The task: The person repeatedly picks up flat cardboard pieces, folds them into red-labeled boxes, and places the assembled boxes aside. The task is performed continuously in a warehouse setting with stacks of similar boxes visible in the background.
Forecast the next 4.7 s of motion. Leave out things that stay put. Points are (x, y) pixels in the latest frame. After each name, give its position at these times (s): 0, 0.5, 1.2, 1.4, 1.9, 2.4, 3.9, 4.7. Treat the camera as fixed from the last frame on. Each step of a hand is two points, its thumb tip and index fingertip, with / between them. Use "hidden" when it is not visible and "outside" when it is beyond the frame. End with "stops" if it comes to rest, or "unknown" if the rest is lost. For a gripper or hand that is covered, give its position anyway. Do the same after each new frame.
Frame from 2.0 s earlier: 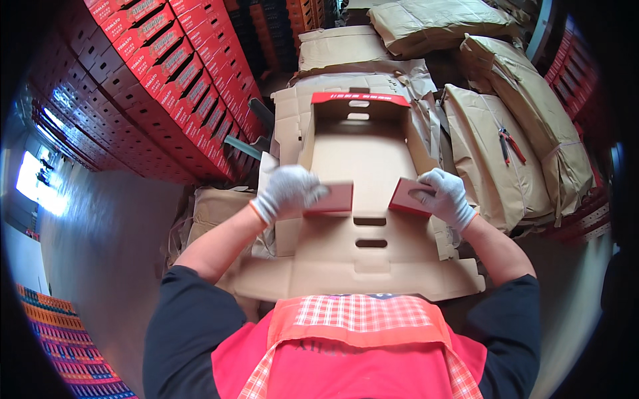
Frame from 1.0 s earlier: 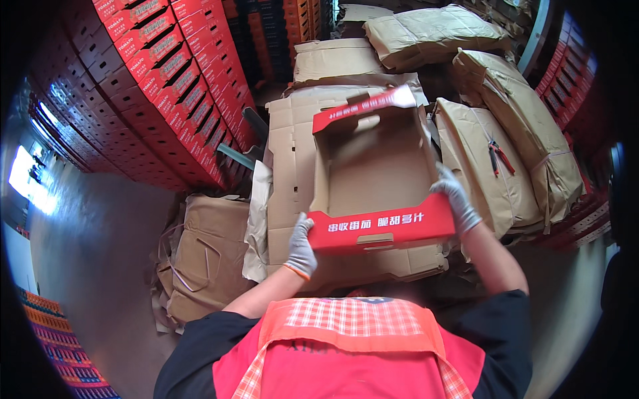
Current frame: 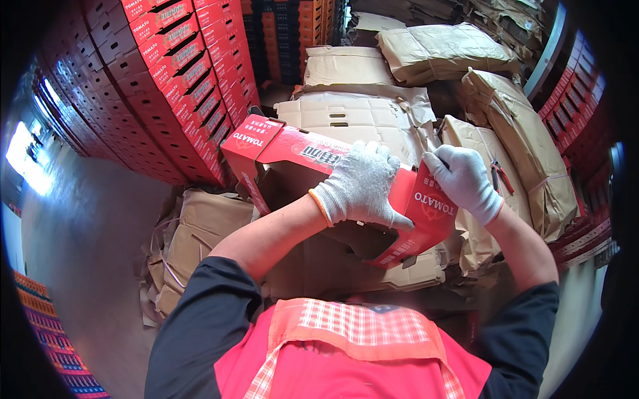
red cardboard tomato box: (334, 190) (334, 189) (360, 178) (407, 177) (408, 168) (347, 165) (459, 350) (460, 342)
red cardboard tomato box: (339, 120) (339, 120) (339, 120) (339, 120) (339, 120) (339, 120) (339, 120) (354, 199)
left hand: (404, 230)/(384, 175) (412, 195)/(393, 133) (342, 281)/(354, 208) (415, 261)/(438, 215) (442, 270)/(415, 192) (336, 262)/(337, 228) (388, 369)/(399, 366) (284, 210)/(265, 194)
right hand: (426, 159)/(434, 165) (390, 150)/(397, 149) (397, 211)/(398, 215) (460, 179)/(456, 179) (412, 207)/(422, 200) (320, 198)/(317, 181) (408, 374)/(431, 362) (416, 211)/(428, 204)

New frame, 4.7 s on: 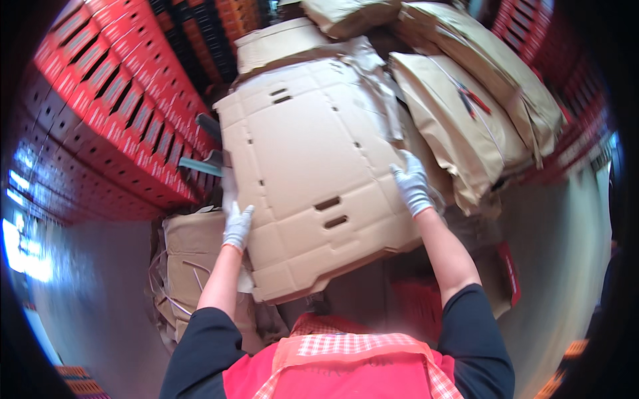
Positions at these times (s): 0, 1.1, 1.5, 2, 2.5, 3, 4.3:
red cardboard tomato box: (310, 170) (299, 151) (299, 141) (314, 177) (319, 157) (238, 179) (238, 196)
left hand: (253, 206)/(230, 197) (246, 210)/(240, 190) (276, 194)/(271, 190) (291, 273)/(287, 264) (265, 221)/(257, 206) (354, 243)/(354, 231) (270, 123)/(254, 85)
right hand: (390, 162)/(402, 150) (397, 159)/(387, 145) (372, 169)/(373, 151) (399, 248)/(388, 241) (393, 163)/(380, 141) (293, 155)/(270, 114) (307, 171)/(280, 122)

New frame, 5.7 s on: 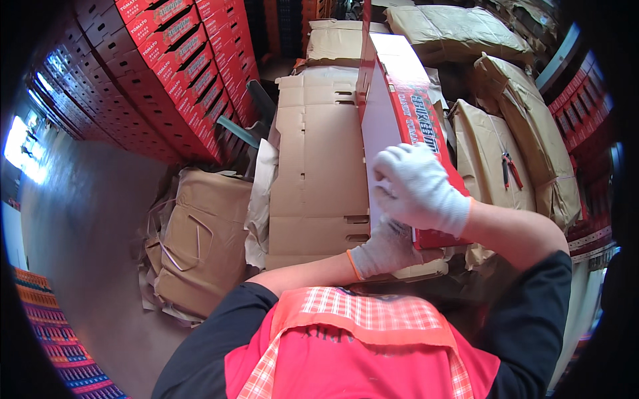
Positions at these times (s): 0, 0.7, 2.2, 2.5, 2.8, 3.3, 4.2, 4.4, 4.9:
red cardboard tomato box: (399, 140) (322, 131) (332, 193) (348, 180) (366, 134) (324, 179) (325, 184) (318, 191) (340, 154)
left hand: (434, 257)/(431, 200) (390, 256)/(382, 206) (288, 239)/(281, 215) (300, 215)/(285, 199) (339, 221)/(349, 217) (400, 212)/(369, 136) (410, 175)/(378, 113) (354, 125)/(342, 98) (352, 255)/(348, 200)
right hand: (382, 190)/(384, 177) (320, 129)/(319, 125) (406, 238)/(396, 209) (414, 182)/(411, 181) (434, 155)/(421, 111) (400, 123)/(411, 102) (386, 133)/(381, 128) (379, 180)/(351, 138) (394, 177)/(383, 171)

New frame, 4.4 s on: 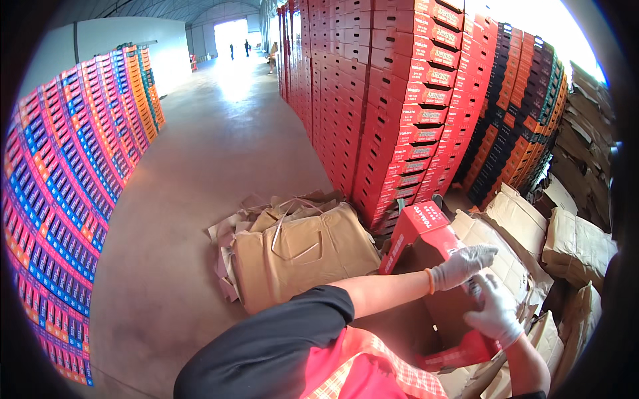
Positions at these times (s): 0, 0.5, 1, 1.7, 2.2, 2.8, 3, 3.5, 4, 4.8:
red cardboard tomato box: (439, 289) (461, 287) (494, 305) (494, 289) (470, 270) (480, 296) (501, 392) hidden hidden outside
red cardboard tomato box: (494, 254) (494, 254) (494, 254) (494, 254) (494, 254) (494, 254) (494, 254) (494, 254) (494, 254) (460, 300)
left hand: (490, 265)/(494, 248) (418, 341)/(455, 302) (477, 371)/(502, 311) (460, 371)/(486, 314) (426, 326)/(452, 289) (372, 272)/(384, 273) (371, 363)/(380, 364) outside outside (412, 281)/(406, 265)
right hand: (473, 311)/(481, 274) (468, 335)/(465, 326) (487, 339)/(500, 330) (477, 315)/(476, 303) (500, 280)/(504, 263) (412, 355)/(443, 330) outside outside outside (462, 354)/(477, 368)

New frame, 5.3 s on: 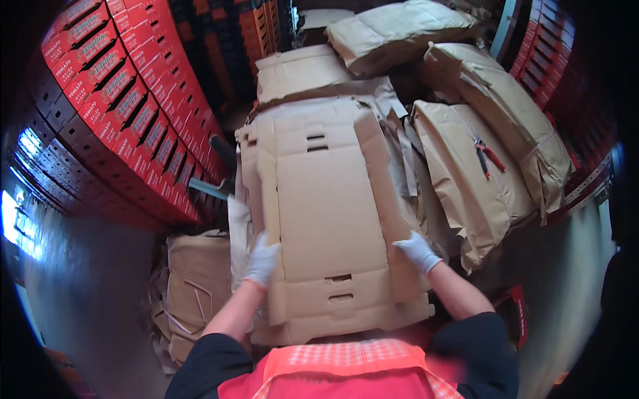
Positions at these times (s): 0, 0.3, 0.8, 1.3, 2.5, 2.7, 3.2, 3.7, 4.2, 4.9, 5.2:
red cardboard tomato box: (329, 214) (315, 217) (329, 200) (325, 224) (285, 206) (291, 198) (302, 205) (296, 198) (315, 179) (378, 161) (375, 157)
left hand: (284, 239)/(277, 226) (286, 240)/(274, 223) (296, 251)/(291, 249) (301, 307)/(300, 287) (375, 305)/(360, 256) (385, 262)/(353, 194) (392, 261)/(357, 197) (338, 246)/(326, 191) (339, 306)/(328, 256) (436, 286)/(403, 217) (418, 290)/(379, 219)
right hand: (390, 240)/(393, 223) (357, 247)/(351, 235) (396, 229)/(401, 213) (393, 294)/(380, 270) (344, 178)/(354, 152) (365, 181)/(374, 155) (376, 176)/(389, 176) (330, 236)/(320, 188) (382, 236)/(382, 242) (393, 234)/(397, 223) (327, 226)/(320, 214)

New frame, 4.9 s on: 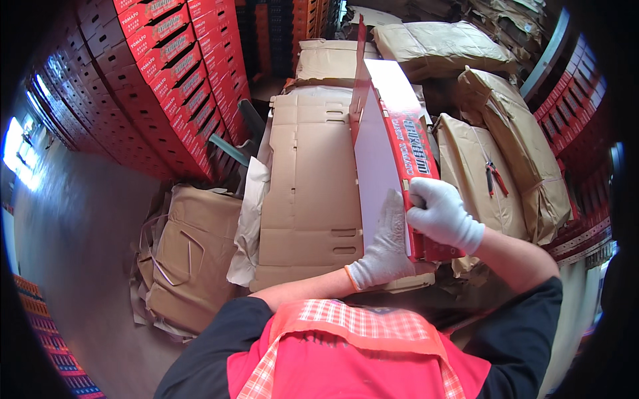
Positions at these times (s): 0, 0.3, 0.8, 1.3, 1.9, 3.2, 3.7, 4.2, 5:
red cardboard tomato box: (394, 160) (389, 160) (313, 123) (335, 208) (348, 228) (331, 207) (338, 199) (327, 203) (364, 172)
left hand: (432, 269)/(416, 200) (417, 268)/(396, 195) (370, 275)/(358, 220) (256, 227)/(275, 219) (296, 317)/(317, 292) (363, 294)/(369, 263) (401, 247)/(390, 184) (413, 244)/(396, 152) (360, 271)/(384, 212)
right hand: (406, 210)/(412, 200) (355, 186)/(352, 173) (346, 173)/(354, 164) (378, 285)/(365, 263) (392, 293)/(387, 279) (399, 160)/(408, 135) (430, 180)/(438, 192) (394, 159)/(400, 165) (381, 221)/(386, 225)

